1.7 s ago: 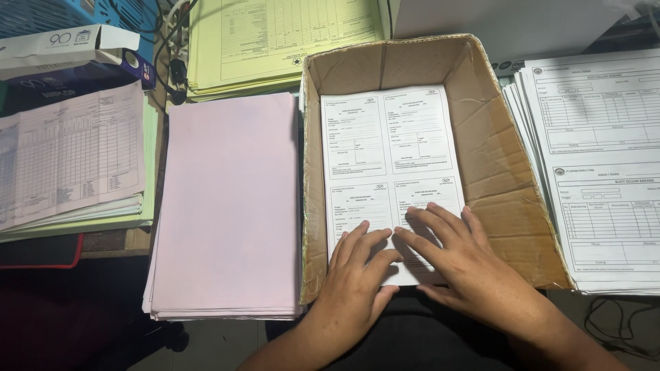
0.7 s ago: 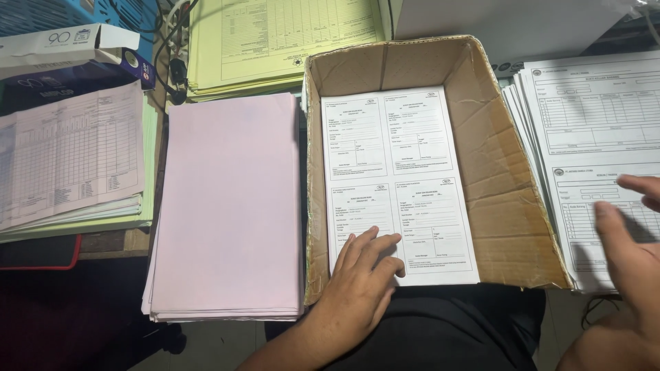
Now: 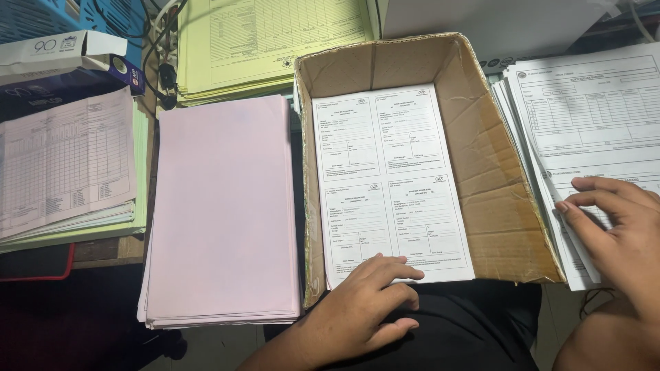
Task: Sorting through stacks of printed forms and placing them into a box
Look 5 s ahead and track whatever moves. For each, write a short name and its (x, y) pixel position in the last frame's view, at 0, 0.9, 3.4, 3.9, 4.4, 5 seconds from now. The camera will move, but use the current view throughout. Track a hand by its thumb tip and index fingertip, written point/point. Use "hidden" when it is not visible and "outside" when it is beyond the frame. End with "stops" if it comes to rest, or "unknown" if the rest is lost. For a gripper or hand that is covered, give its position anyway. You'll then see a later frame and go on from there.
blank pink sheet: (222, 208) (222, 208) (220, 202) (216, 183) (362, 203) (381, 208)
white two-table form: (598, 165) (597, 165) hidden hidden (549, 156) (373, 184)
left hand: (416, 323)/(411, 309) (260, 325)/(254, 287) (150, 274)/(169, 286) (226, 321)/(254, 300) (438, 280)/(437, 279) (412, 325)/(433, 251)
right hand: (563, 202)/(566, 203) (616, 213)/(592, 206) unknown

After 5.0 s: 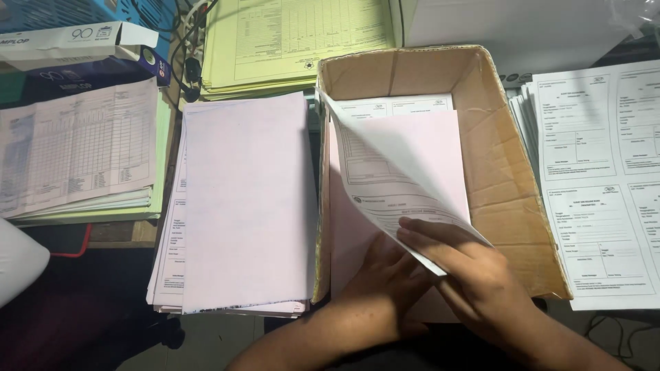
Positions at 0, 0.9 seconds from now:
white four-panel form: (610, 183) (517, 193)
left hand: (422, 329)/(448, 256) (443, 365)/(425, 355)
right hand: (430, 268)/(402, 239) (420, 296)/(393, 235)

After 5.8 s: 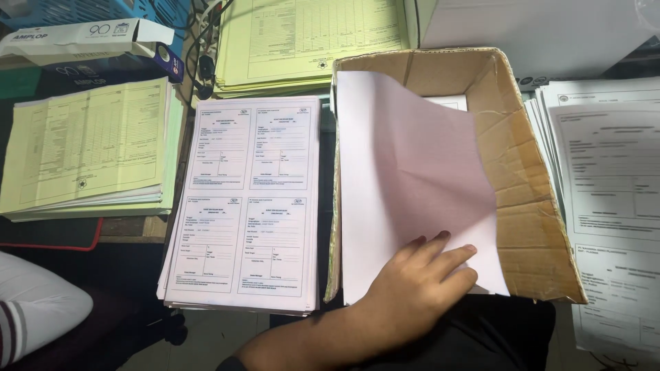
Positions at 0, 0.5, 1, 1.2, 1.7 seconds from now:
blank pink sheet with ragged edge: (418, 185) (415, 190) (403, 182) (403, 182) hidden
white four-panel form: hidden hidden (533, 195) (466, 170) (409, 186)
left hand: (469, 279)/(462, 277) (473, 335)/(476, 266) (456, 317)/(453, 240) (432, 320)/(415, 228) (400, 357)/(365, 306)

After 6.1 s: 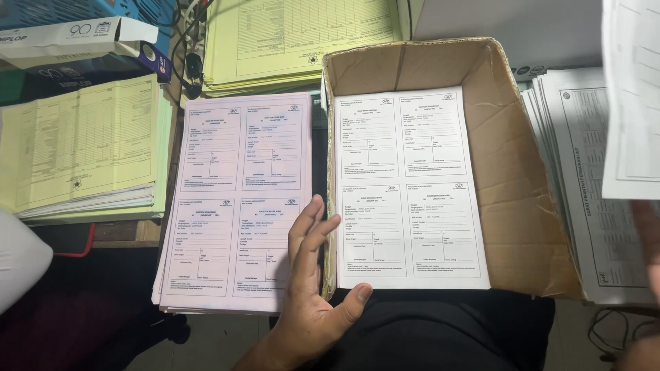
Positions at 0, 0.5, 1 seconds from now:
left hand: (367, 286)/(337, 219) (340, 294)/(319, 204) (351, 309)/(345, 222)

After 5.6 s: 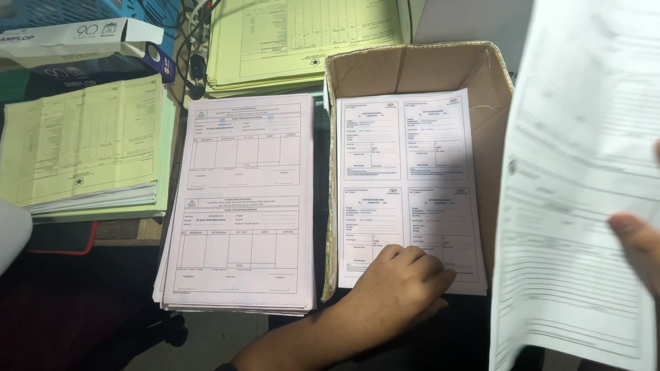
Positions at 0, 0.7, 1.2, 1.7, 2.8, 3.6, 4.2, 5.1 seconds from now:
pink four-panel form: (407, 190) (356, 191) hidden hidden hidden hidden hidden hidden
pink two-table form: (244, 200) (244, 200) (244, 200) (244, 200) (244, 200) (241, 198) (238, 195) (233, 175)
white two-table form: (583, 185) (433, 195) (408, 195) stops
white landscape table form: hidden (627, 170) (627, 170) (627, 170) (627, 170) (647, 188) (626, 184) hidden
left hand: (440, 302)/(444, 279) (459, 363)/(490, 363) (422, 330)/(435, 289) (440, 359)/(458, 309) (252, 318)/(257, 278) (240, 306)/(246, 294) (235, 299)/(237, 292) (209, 272)/(199, 294)
right hand: (617, 214)/(649, 150) (461, 242)/(474, 174) (494, 288)/(483, 260) (608, 262)/(600, 206) (627, 297)/(637, 231) (647, 325)/(628, 295) (659, 313)/(648, 305) unknown

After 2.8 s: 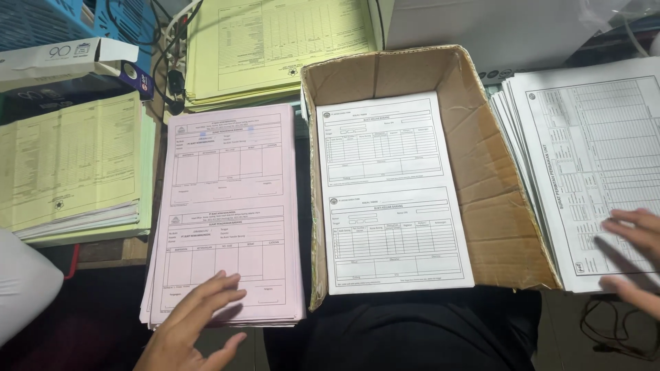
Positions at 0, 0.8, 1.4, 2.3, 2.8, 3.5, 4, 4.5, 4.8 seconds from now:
pink two-table form: (225, 211) (225, 215) (221, 212) (215, 192) (381, 214) (348, 207) hidden hidden hidden
white landscape table form: (598, 170) (608, 183) (591, 179) hidden hidden (462, 206) (399, 194) (398, 204) (398, 200)
left hand: (243, 336)/(246, 294) (229, 325)/(235, 312) (224, 319)/(225, 311) (195, 293)/(185, 317) (435, 300)/(443, 293) (429, 296)/(439, 271) outside/(426, 360) (279, 317)/(283, 288) (252, 297)/(251, 272)
right hand: (606, 284)/(609, 221) (626, 310)/(607, 283) (636, 298)/(626, 291) unknown

